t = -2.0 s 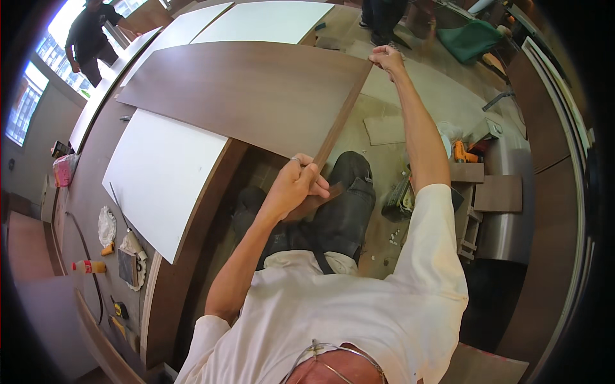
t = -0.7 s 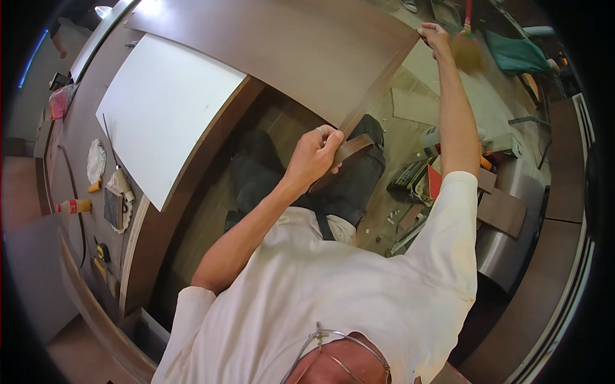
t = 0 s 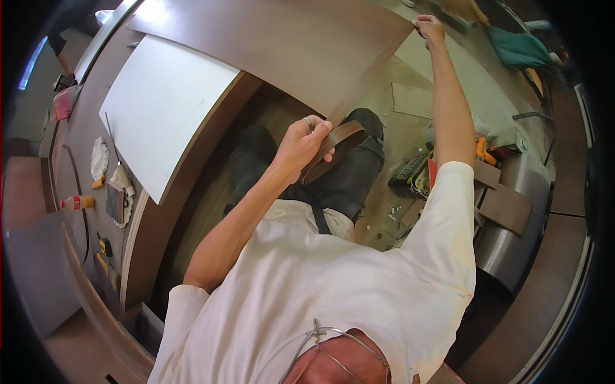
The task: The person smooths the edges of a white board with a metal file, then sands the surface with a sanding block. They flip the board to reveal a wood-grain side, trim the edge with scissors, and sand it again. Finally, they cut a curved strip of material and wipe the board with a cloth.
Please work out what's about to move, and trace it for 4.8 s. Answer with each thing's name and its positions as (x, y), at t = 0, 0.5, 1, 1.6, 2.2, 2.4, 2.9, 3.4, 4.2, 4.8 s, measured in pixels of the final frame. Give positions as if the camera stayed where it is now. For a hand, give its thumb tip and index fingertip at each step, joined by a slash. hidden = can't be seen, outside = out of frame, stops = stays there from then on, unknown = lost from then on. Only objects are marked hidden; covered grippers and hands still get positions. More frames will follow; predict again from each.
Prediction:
coiled brown edge banding strip: (336, 142) (356, 120) (181, 70) (131, 272) (108, 205) (111, 185) (134, 137) (141, 136) (151, 132) (159, 139)
black-handled scissors: hidden hidden hidden (132, 196) (127, 192) (95, 159) (114, 167) (124, 159) stops
dark sanding block: (115, 203) (115, 203) (115, 203) (115, 209) (114, 222) (114, 226) (114, 236) stops
left hand: (330, 122)/(331, 133) (330, 123)/(332, 131) (101, 170)/(112, 159) (102, 308)/(104, 303) (85, 253)/(89, 250) (80, 231)/(87, 229) (83, 176)/(95, 172) (87, 172)/(76, 155) (95, 165)/(102, 166) (100, 165)/(106, 166)
right hand: (412, 20)/(417, 18) (423, 17)/(429, 13) outside (119, 195)/(113, 188) (128, 191)/(134, 182) (102, 153)/(109, 159) (127, 175)/(134, 173) (132, 167)/(150, 163) (137, 164)/(146, 163) (134, 168)/(144, 166)

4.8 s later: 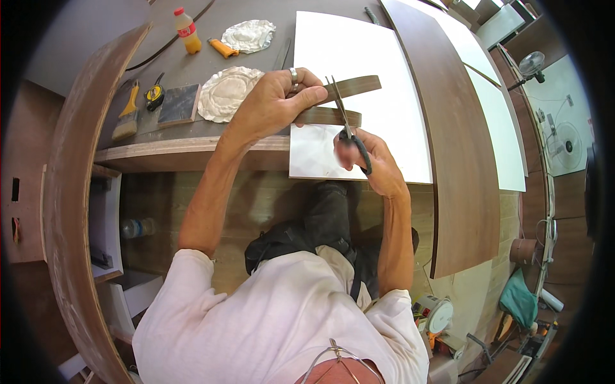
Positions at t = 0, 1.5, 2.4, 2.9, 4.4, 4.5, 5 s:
coiled brown edge banding strip: (325, 113) (280, 95) (201, 86) stops
short brown edge banding strip: hidden (339, 77) (339, 77) (339, 77) (453, 200) (457, 201) (476, 207)
black-handled scissors: (347, 130) (361, 122) (333, 120) (339, 124) stops
white cloth: (249, 36) (249, 36) (249, 33) outside (467, 227) (469, 229) (460, 234)
left hand: (326, 92)/(321, 96) (263, 65)/(264, 68) (268, 42)/(262, 35) (275, 16)/(275, 12) (442, 198)/(439, 182) (436, 206)/(430, 208) (435, 226)/(436, 223)
right hand: (342, 147)/(343, 153) (347, 137)/(351, 143) (344, 133)/(346, 130) (368, 129)/(376, 122) (465, 233)/(458, 210) (464, 232)/(457, 219) (455, 237)/(451, 226)

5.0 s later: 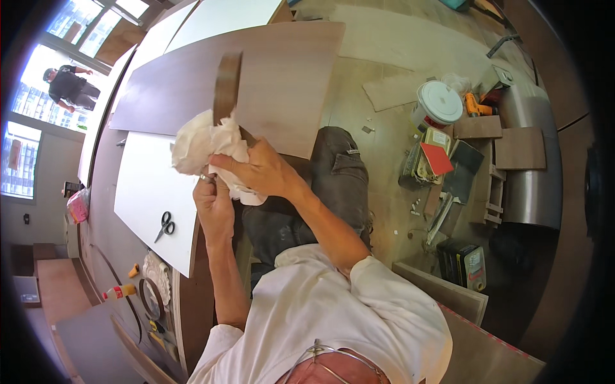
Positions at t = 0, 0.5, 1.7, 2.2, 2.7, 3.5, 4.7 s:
short brown edge banding strip: (226, 96) (315, 69) (343, 127) (376, 95) (382, 107) (160, 194) (162, 249)
white cloth: (213, 152) (290, 86) (328, 158) (310, 157) (372, 63) (161, 111) (185, 165)
red-capped bottle of yellow glue: (120, 291) (120, 291) (120, 291) (120, 291) (120, 291) (120, 291) (89, 278)
left hand: (220, 172)/(227, 163) (271, 174)/(279, 184) (281, 173)/(263, 119) (309, 191)/(317, 202) (316, 194)/(325, 198) (172, 253)/(167, 245) (89, 274)/(85, 277)
right hand: (212, 164)/(216, 155) (291, 88)/(302, 79) (323, 169)/(328, 141) (307, 174)/(309, 161) (367, 68)/(369, 50) (164, 119)/(151, 108) (173, 218)/(165, 202)

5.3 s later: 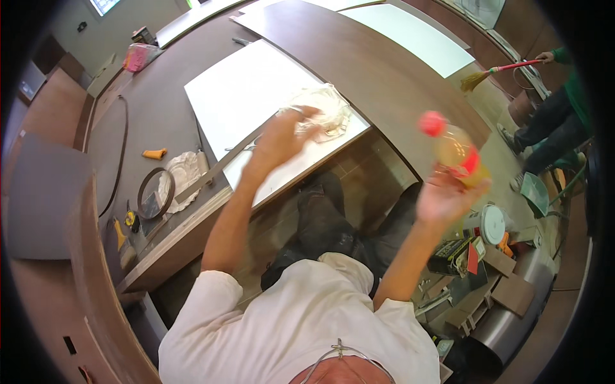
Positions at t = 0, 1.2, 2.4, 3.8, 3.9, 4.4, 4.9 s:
short brown edge banding strip: (226, 161) (430, 122) (447, 165) (462, 179) (462, 179) hidden hidden
red-capped bottle of yellow glue: (457, 152) (512, 216) (530, 179) (529, 140) (528, 139) (523, 135) (514, 124)
left hand: (319, 128)/(317, 114) (405, 112)/(406, 98) (469, 146)/(474, 141) (478, 150)/(484, 147) (477, 151)/(484, 147) unknown
right hand: (490, 183)/(477, 155) (515, 225)/(517, 213) (535, 175)/(534, 173) (528, 130)/(527, 131) (526, 129)/(526, 131) (520, 126)/(522, 128) (504, 120)/(513, 116)

